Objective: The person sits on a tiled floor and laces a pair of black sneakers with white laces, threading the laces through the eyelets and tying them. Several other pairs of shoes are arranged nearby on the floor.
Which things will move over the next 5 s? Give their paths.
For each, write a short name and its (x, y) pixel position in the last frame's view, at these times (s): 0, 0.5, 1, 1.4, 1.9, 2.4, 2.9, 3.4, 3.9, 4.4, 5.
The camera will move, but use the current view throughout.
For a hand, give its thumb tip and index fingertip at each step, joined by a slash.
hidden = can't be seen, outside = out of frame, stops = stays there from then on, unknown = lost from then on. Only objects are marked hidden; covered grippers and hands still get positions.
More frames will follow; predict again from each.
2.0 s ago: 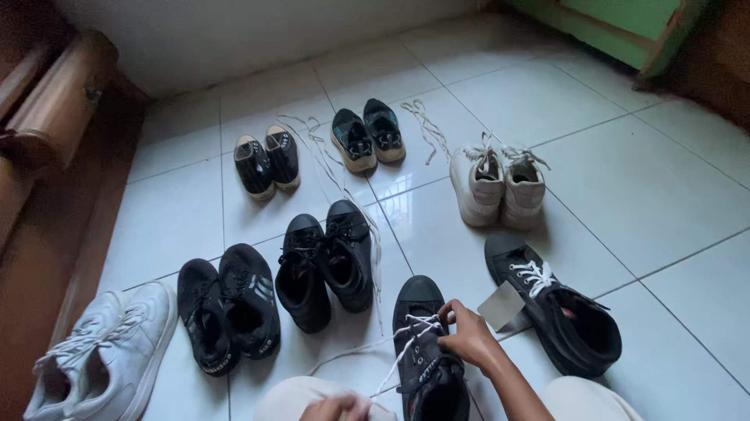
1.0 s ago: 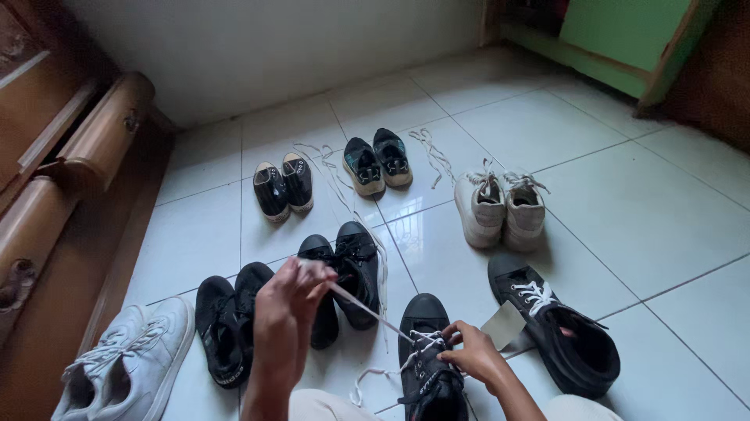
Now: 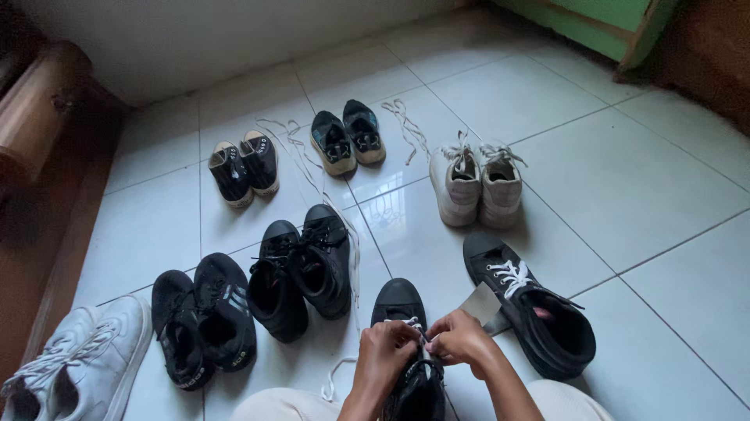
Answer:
left hand: (412, 342)/(415, 333) (417, 337)/(395, 321) (419, 336)/(389, 327) (415, 339)/(383, 331) (414, 329)/(394, 342) (416, 327)/(390, 329) (416, 330)/(389, 330) (411, 333)/(384, 325) (417, 339)/(385, 325) (417, 337)/(385, 327) (418, 333)/(391, 323)

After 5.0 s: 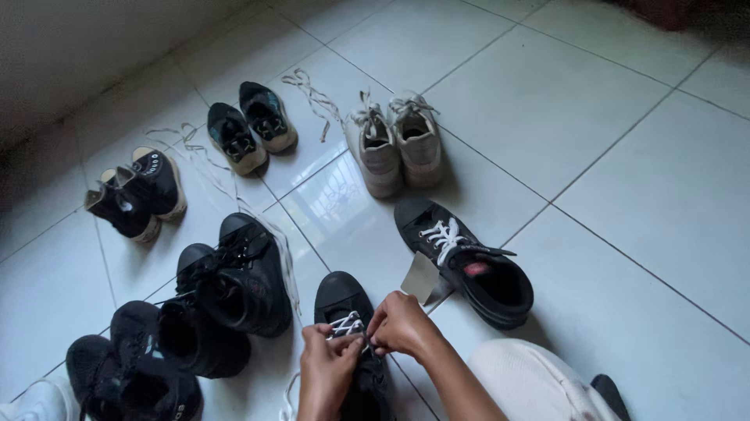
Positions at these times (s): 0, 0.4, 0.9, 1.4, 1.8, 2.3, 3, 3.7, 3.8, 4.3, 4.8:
white shoelace: (349, 327) (352, 326) (355, 327) (353, 325) (351, 321) (353, 336) (333, 342) (339, 334) stops
black high-top sneaker: (354, 349) (357, 349) (360, 352) (357, 350) (357, 350) (356, 349) (343, 363) (350, 357) (348, 357) stops
left hand: (357, 332)/(329, 329) (357, 334)/(324, 332) (364, 332)/(332, 329) (362, 329)/(347, 328) (362, 323)/(335, 321) (341, 360)/(319, 356) (339, 367)/(327, 378) (326, 356)/(339, 365) (324, 357)/(338, 362) (321, 366)/(337, 369) (323, 366)/(337, 364)
right hand: (375, 339)/(373, 335) (378, 341)/(374, 337) (384, 343)/(379, 336) (370, 335)/(372, 333) (364, 328)/(379, 327) (471, 227)/(466, 235) (340, 360)/(337, 349) (334, 362)/(330, 351) (331, 359)/(329, 353) (328, 359)/(329, 351) (332, 364)/(338, 356)

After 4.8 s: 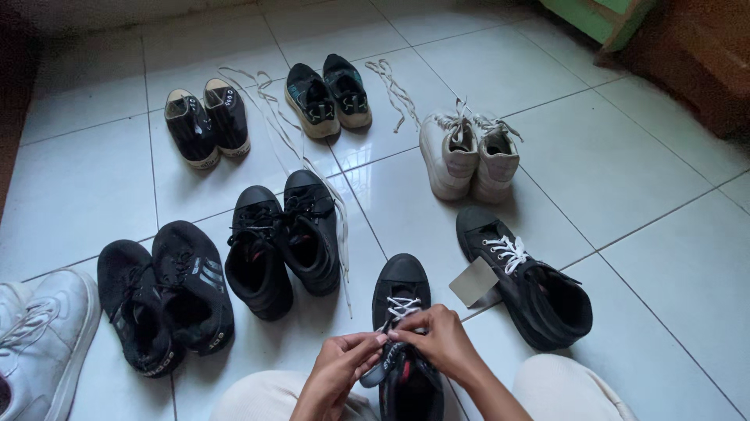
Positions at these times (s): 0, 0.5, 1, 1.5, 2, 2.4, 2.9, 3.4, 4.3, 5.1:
white shoelace: (401, 312) (402, 310) (391, 310) (393, 311) (394, 310) (395, 310) (402, 314) (393, 320) (394, 316) (405, 335)
left hand: (380, 335)/(387, 338) (384, 341)/(387, 338) (391, 338)/(381, 330) (384, 336)/(384, 331) (388, 338)/(384, 335) (389, 339)/(383, 337) (352, 315)/(364, 317) (307, 375)/(303, 358) (349, 321)/(342, 322) (385, 281)/(398, 261)
right hand: (394, 336)/(397, 330) (397, 335)/(400, 329) (400, 336)/(392, 339) (397, 336)/(395, 332) (395, 333)/(394, 329) (396, 334)/(395, 331) (438, 288)/(441, 286) (441, 289)/(438, 287) (420, 306)/(417, 302) (419, 333)/(433, 333)

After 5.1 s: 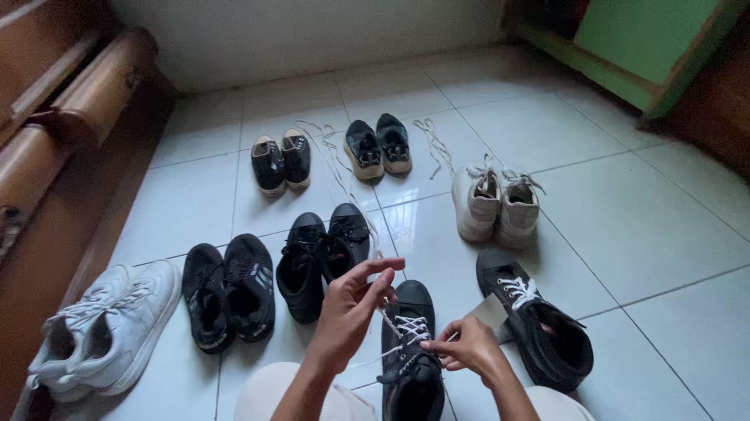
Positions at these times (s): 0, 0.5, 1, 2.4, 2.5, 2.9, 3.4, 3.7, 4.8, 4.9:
white shoelace: (407, 331) (420, 328) (423, 328) (429, 328) (426, 327) (416, 328) (411, 326) stops
left hand: (391, 277)/(403, 266) (426, 346)/(430, 339) (429, 342)/(411, 315) (418, 355)/(402, 361) (414, 357)/(400, 367) (353, 321)/(360, 325) (407, 349)/(392, 360) (385, 342)/(388, 356) (389, 361)/(393, 356) (391, 364)/(392, 355)
right hand: (425, 345)/(439, 349) (441, 350)/(439, 352) (438, 348)/(436, 348) (524, 290)/(517, 291) (521, 290)/(513, 289) (463, 309)/(461, 299) (424, 344)/(420, 332) (407, 347)/(406, 340) (411, 354)/(407, 346) (413, 355)/(408, 347)

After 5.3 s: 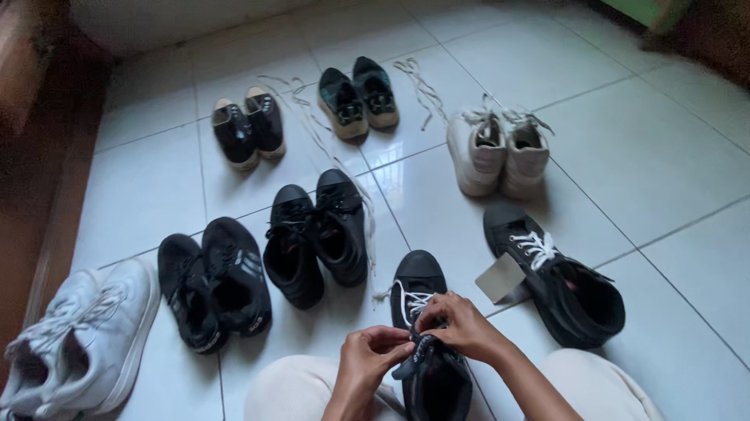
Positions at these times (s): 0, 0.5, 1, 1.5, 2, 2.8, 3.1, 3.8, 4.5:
white shoelace: (415, 309) (413, 314) (413, 317) (421, 320) (430, 320) (443, 311) (442, 302) stops
black high-top sneaker: (430, 337) (428, 338) (429, 342) (427, 335) (431, 327) (434, 323) stops
left hand: (410, 348)/(406, 339) (401, 345)/(401, 343) (400, 346)/(395, 344) (369, 336)/(366, 338) (371, 297)/(385, 305) (439, 312)/(437, 318) (444, 328)/(439, 321) (447, 325)/(419, 305) (449, 318)/(412, 307)
right hand: (422, 339)/(424, 331) (417, 342)/(417, 336) (420, 346)/(419, 336) (459, 287)/(454, 285) (453, 301)/(450, 301) (452, 333)/(463, 336) (456, 322)/(465, 334) (462, 326)/(467, 333) (465, 332)/(461, 328)

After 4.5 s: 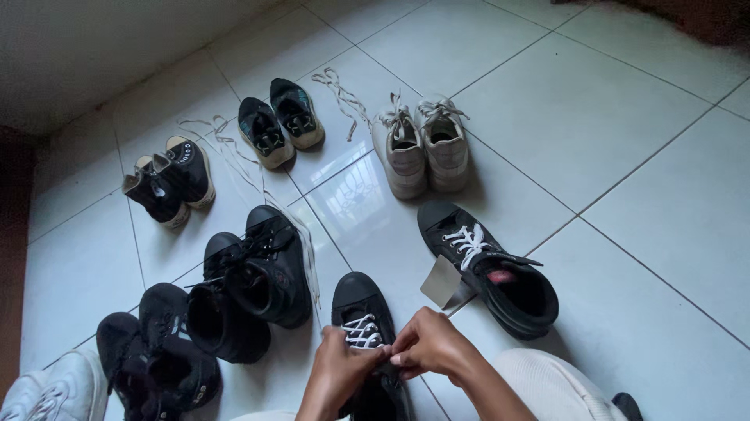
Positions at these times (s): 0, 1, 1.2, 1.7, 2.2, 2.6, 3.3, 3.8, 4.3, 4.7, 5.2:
white shoelace: (363, 333) (367, 335) (369, 331) (372, 336) (381, 335) (374, 334) (373, 337) (366, 336) (372, 335) (375, 338) (369, 338)
left hand: (382, 346)/(346, 343) (384, 348)/(358, 345) (376, 343)/(357, 339) (391, 350)/(358, 337) (397, 351)/(358, 341) (385, 351)/(361, 348) (391, 353)/(368, 355) (390, 351)/(368, 359) (391, 348)/(368, 349) (392, 351)/(366, 357) (376, 346)/(360, 344)
right hand: (395, 360)/(392, 356) (398, 360)/(405, 356) (397, 360)/(406, 355) (409, 361)/(405, 354) (413, 367)/(409, 356) (408, 373)/(406, 356) (406, 360)/(403, 356) (397, 358)/(407, 358) (404, 363)/(401, 355) (403, 367)/(404, 363) (389, 355)/(396, 364)

